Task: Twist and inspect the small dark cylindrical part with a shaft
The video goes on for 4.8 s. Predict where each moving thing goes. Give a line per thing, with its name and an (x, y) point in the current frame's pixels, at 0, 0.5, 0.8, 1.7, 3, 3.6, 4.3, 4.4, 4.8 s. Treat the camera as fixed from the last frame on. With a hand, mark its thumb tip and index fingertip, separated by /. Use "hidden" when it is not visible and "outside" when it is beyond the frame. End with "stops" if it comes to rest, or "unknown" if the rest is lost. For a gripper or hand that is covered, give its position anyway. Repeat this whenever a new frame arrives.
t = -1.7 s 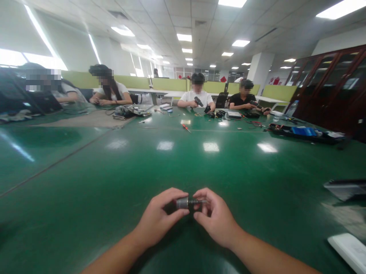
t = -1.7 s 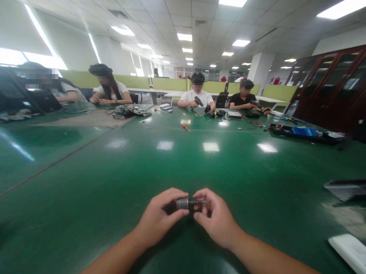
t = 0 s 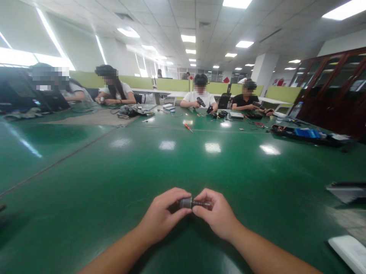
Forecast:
small dark cylindrical motor with shaft: (187, 203) (188, 203) (187, 202) (186, 201) (184, 197) (183, 196) stops
left hand: (189, 208)/(191, 198) (190, 209)/(192, 198) (189, 208)/(191, 197) (188, 206)/(190, 196) (186, 202)/(187, 192) (185, 201)/(186, 191) (185, 200)/(185, 190) stops
right hand: (194, 209)/(197, 206) (195, 209)/(197, 206) (195, 207)/(198, 206) (194, 205)/(198, 204) (196, 198)/(197, 197) (196, 197)/(197, 196) stops

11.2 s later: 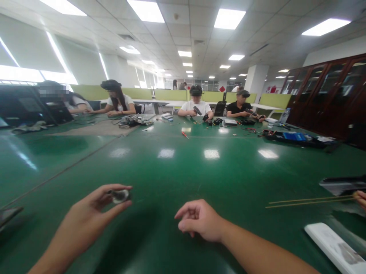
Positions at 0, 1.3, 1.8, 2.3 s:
right hand: (177, 228)/(177, 219) (187, 210)/(185, 203) (186, 211)/(187, 208) (187, 210)/(188, 209)

